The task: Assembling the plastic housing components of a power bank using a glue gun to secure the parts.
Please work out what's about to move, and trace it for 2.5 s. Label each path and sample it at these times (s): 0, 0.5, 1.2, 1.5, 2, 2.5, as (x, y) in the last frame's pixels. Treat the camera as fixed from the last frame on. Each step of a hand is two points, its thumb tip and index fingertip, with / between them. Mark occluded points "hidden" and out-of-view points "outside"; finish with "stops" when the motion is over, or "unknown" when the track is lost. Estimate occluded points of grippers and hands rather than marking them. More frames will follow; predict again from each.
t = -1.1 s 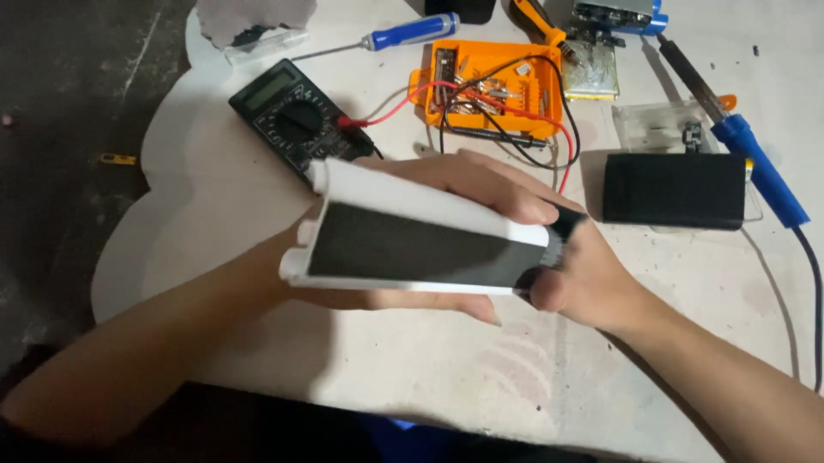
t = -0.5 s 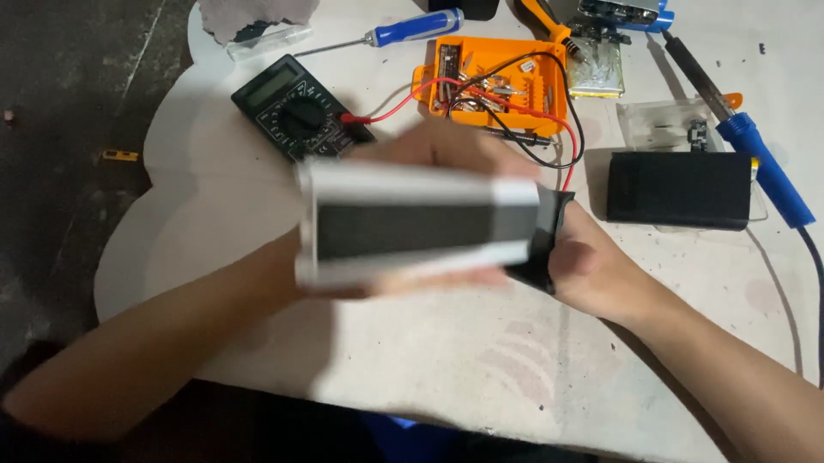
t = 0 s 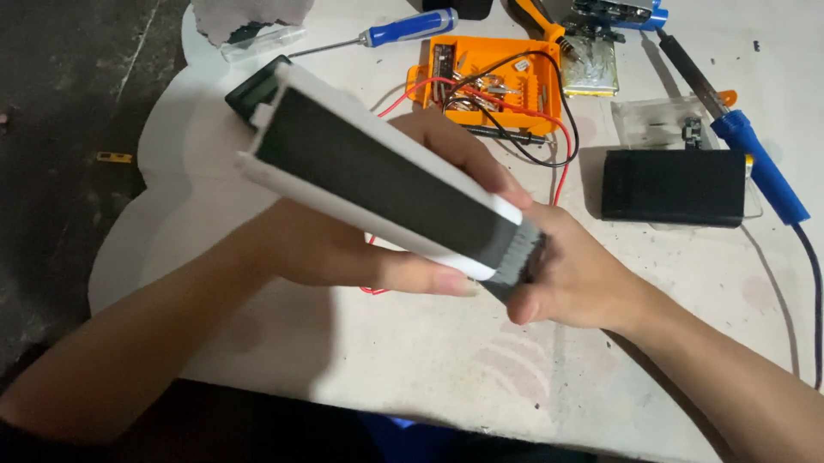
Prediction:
white plastic housing with dark panel: (386, 184) (402, 200) (395, 132) (390, 114) (419, 168) (418, 164)
black plastic power bank shell: (519, 268) (525, 244) (502, 242) (491, 240) (516, 252) (515, 240)
left hand: (466, 288)/(496, 186) (494, 260)/(489, 164) (478, 198)/(470, 140) (472, 178)/(458, 137) (489, 287)/(482, 192) (486, 254)/(482, 182)
right hand: (524, 310)/(444, 244) (563, 244)/(466, 247) (519, 291)/(436, 168) (495, 310)/(453, 176) (475, 332)/(460, 182) (491, 304)/(469, 178)

